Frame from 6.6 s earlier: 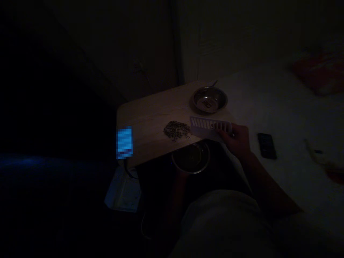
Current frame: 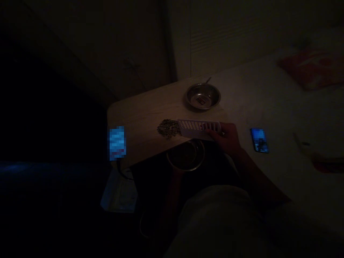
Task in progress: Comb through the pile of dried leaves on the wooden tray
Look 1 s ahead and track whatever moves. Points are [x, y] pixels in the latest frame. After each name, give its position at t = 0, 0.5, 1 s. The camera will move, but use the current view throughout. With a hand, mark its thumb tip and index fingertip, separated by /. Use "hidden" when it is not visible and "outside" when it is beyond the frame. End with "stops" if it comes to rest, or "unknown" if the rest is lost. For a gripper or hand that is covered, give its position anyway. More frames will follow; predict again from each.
white plastic comb: [199, 129] [205, 121] [199, 126]
right hand: [206, 130]/[205, 133] [210, 125]/[208, 124] [205, 129]/[202, 130]

